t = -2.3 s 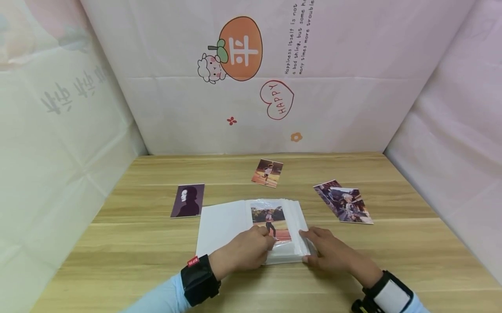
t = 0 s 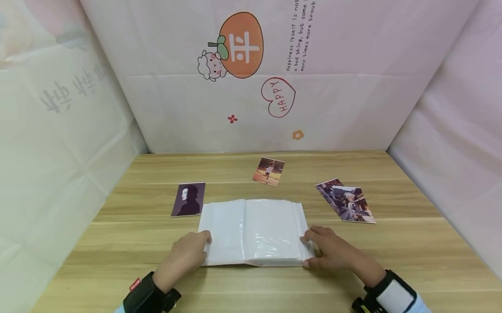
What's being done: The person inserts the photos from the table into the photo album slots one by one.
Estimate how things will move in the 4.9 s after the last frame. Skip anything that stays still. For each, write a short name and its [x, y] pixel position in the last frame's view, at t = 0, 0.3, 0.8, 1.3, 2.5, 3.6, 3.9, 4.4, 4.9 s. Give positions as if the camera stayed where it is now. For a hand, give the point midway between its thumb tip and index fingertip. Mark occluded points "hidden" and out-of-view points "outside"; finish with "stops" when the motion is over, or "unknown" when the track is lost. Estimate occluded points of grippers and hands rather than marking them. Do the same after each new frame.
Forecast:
dark purple portrait photo: [188, 199] [188, 199] [188, 199] [190, 199] [190, 199] [186, 192] [194, 189] [219, 190] [239, 196]
left hand: [210, 249] [209, 248] [204, 219] [191, 199] [183, 201] [178, 194] [186, 192] [211, 193] [230, 200]

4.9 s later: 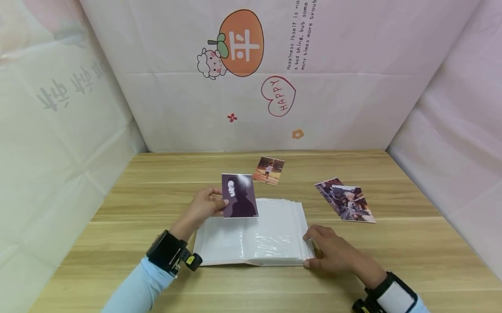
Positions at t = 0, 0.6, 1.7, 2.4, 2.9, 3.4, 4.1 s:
dark purple portrait photo: [239, 196] [255, 204] [263, 210] [261, 212] [262, 215] [274, 211] [277, 213]
left hand: [230, 200] [245, 208] [253, 212] [252, 215] [252, 217] [247, 228] [241, 246]
right hand: [309, 251] [309, 252] [290, 199] [283, 203] [282, 204] [296, 201] [301, 202]

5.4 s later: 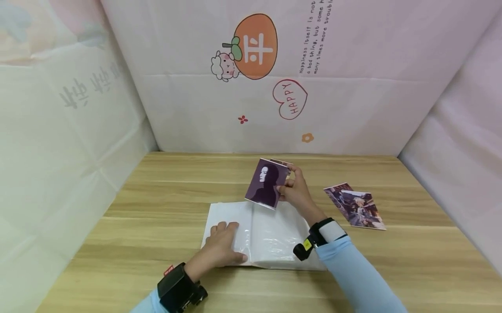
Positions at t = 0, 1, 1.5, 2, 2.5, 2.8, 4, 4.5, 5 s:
dark purple portrait photo: [267, 183] [255, 176] [247, 180] [243, 179] [241, 183] stops
left hand: [246, 242] [246, 241] [246, 241] [246, 242] [246, 247] [245, 251] [243, 251] stops
right hand: [288, 177] [273, 177] [266, 176] [261, 175] [258, 173] stops

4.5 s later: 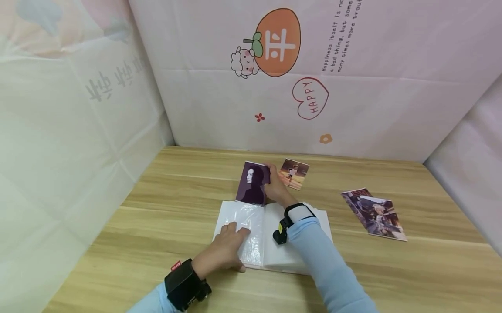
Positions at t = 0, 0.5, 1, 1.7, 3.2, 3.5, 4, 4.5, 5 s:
dark purple portrait photo: [253, 183] [253, 183] [252, 188] [251, 194] [247, 209] [246, 211] [244, 214] [242, 217] [241, 219]
right hand: [270, 175] [271, 176] [268, 179] [264, 183] [261, 191] [259, 194] [256, 197] [256, 200] [256, 201]

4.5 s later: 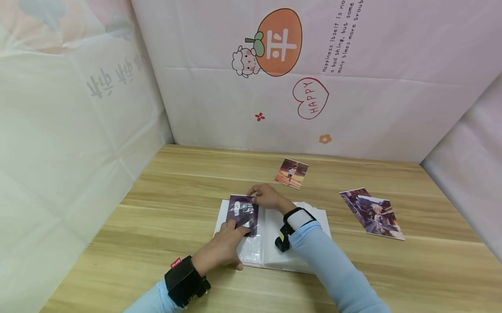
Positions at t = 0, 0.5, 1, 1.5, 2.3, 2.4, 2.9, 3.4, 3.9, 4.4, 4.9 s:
dark purple portrait photo: [242, 216] [242, 218] [241, 222] [242, 226] stops
right hand: [256, 199] [256, 200] [256, 204] [256, 207] [257, 208] [257, 208] [257, 208] [256, 204] [269, 208] [288, 224] [307, 243]

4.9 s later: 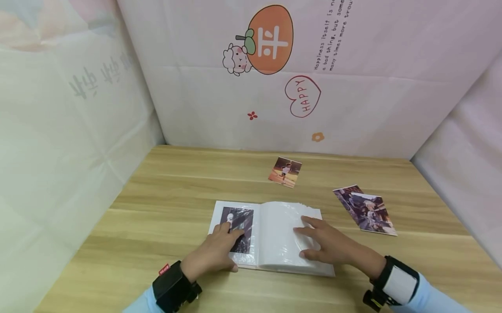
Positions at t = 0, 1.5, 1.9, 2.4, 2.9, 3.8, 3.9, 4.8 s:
left hand: [246, 250] [281, 260] stops

